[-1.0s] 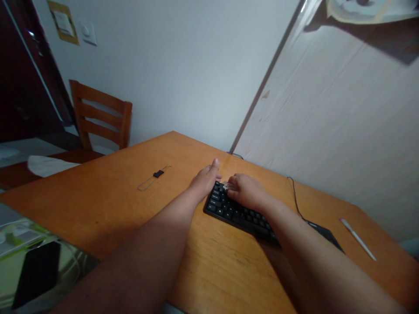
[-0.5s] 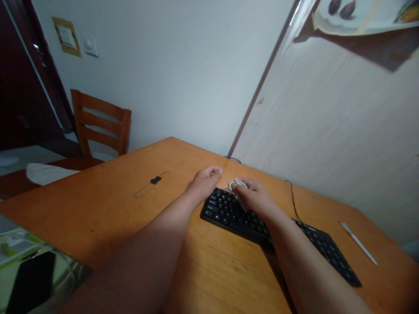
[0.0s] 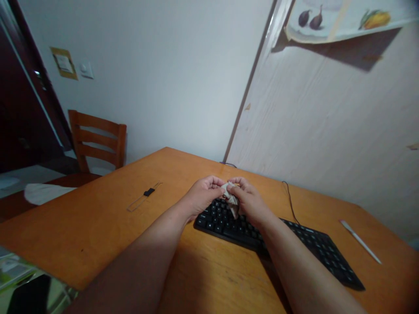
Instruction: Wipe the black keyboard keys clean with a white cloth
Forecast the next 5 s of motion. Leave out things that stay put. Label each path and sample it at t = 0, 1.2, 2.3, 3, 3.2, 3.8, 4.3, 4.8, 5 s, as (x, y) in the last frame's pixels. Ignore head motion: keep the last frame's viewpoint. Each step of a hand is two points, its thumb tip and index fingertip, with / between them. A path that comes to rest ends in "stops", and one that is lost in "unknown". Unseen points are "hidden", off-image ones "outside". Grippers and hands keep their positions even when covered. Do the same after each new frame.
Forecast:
small white cloth: (230, 196) (229, 201) hidden (219, 199) (225, 200) (223, 202) (224, 202) (229, 205) (230, 207)
left hand: (228, 191)/(225, 187) (226, 189)/(222, 191) (211, 189)/(210, 192) stops
right hand: (229, 186)/(230, 183) (227, 186)/(227, 191) (222, 205)/(220, 204) (222, 201)/(221, 200) (227, 202)/(225, 200) (226, 206)/(224, 204) (227, 204)/(225, 203) (232, 208)/(230, 206) (232, 208)/(230, 207)

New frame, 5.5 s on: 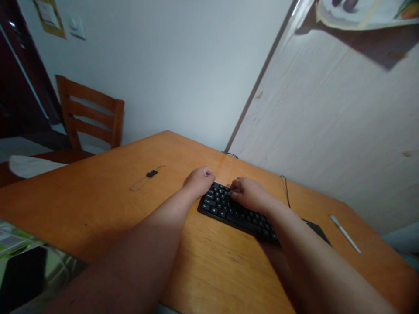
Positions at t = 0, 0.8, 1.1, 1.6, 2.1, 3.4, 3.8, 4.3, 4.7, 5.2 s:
small white cloth: (231, 192) (236, 194) (236, 195) (238, 193) (241, 198) (248, 198) (247, 197) (247, 198) (253, 200) (253, 199)
left hand: (214, 177)/(214, 179) (214, 177)/(213, 179) (214, 176)/(213, 179) (214, 177)/(213, 179) (216, 177)/(214, 179) (228, 189)/(225, 187) (228, 189)/(225, 187) (227, 188)/(224, 186) (226, 185)/(223, 184) (226, 180)/(222, 187)
right hand: (234, 195)/(232, 193) (240, 197)/(237, 195) (240, 198)/(237, 196) (242, 194)/(241, 193) (245, 200)/(242, 199) (250, 201)/(246, 200) (250, 200)/(246, 198) (251, 199)/(248, 197) (257, 204)/(253, 202) (256, 204)/(251, 202)

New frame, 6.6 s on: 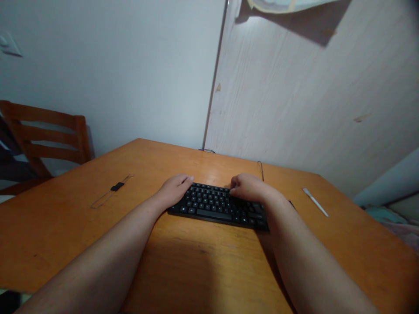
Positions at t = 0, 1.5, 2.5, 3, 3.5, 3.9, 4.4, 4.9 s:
small white cloth: (232, 190) (242, 189) (240, 194) (245, 194) (245, 196) (250, 191) (255, 197) (250, 197)
right hand: (235, 193)/(233, 192) (244, 191)/(243, 191) (243, 196)/(241, 196) (248, 197)/(246, 196) (249, 198)/(246, 197) (253, 194)/(251, 194) (258, 200)/(254, 199) (256, 199)/(252, 198)

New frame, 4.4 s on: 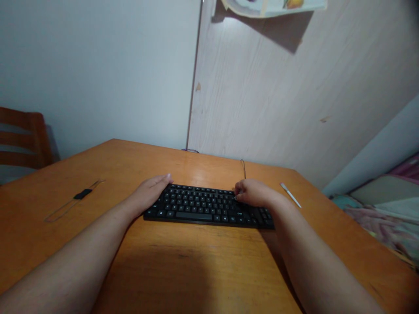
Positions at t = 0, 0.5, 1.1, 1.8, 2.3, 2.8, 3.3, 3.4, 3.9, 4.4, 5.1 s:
small white cloth: (236, 195) (232, 195) (235, 195) (236, 201) (237, 204) (231, 200) (230, 200) (230, 200) (226, 200) (226, 201) (220, 201)
right hand: (239, 198)/(236, 197) (237, 197)/(233, 196) (237, 198)/(234, 196) (242, 203)/(239, 202) (243, 206)/(238, 207) (235, 203)/(231, 201) (234, 202)/(230, 201) (233, 201)/(230, 200) (229, 201)/(226, 200) (229, 202)/(226, 201) (224, 202)/(220, 201)

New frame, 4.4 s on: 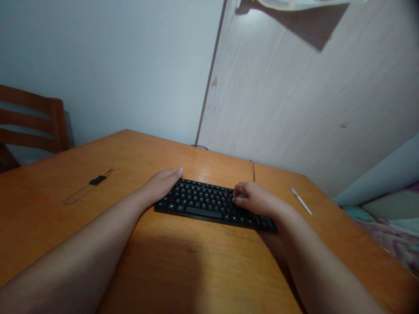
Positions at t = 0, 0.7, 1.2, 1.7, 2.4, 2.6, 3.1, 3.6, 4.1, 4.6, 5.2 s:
small white cloth: (235, 200) (229, 199) (228, 198) (223, 197) (226, 193) (222, 196) (219, 197) (216, 196) (216, 195) (212, 194) (210, 194)
right hand: (238, 201)/(235, 200) (233, 201)/(229, 199) (232, 199)/(229, 198) (227, 198)/(224, 198) (229, 195)/(228, 195) (225, 196)/(224, 195) (222, 199)/(219, 198) (221, 198)/(219, 197) (219, 197)/(217, 196) (216, 197)/(214, 196) (213, 195)/(211, 194)

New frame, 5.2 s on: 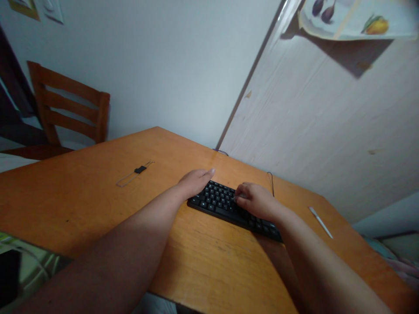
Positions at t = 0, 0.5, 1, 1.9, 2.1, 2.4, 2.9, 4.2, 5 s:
small white cloth: (236, 198) (232, 197) (232, 196) (224, 194) (223, 194) (223, 195) (218, 192) (209, 188) hidden
left hand: (215, 171)/(212, 182) (215, 171)/(212, 181) (215, 170)/(213, 180) (214, 169)/(213, 180) (214, 169)/(213, 181) (214, 169)/(212, 180) (211, 166)/(211, 177) (205, 160)/(210, 172) (200, 155)/(209, 170)
right hand: (239, 200)/(236, 198) (236, 199)/(233, 198) (234, 197)/(232, 196) (228, 195)/(225, 194) (226, 196)/(224, 195) (227, 195)/(224, 194) (221, 194)/(218, 192) (212, 188)/(210, 187) (206, 188)/(205, 188)

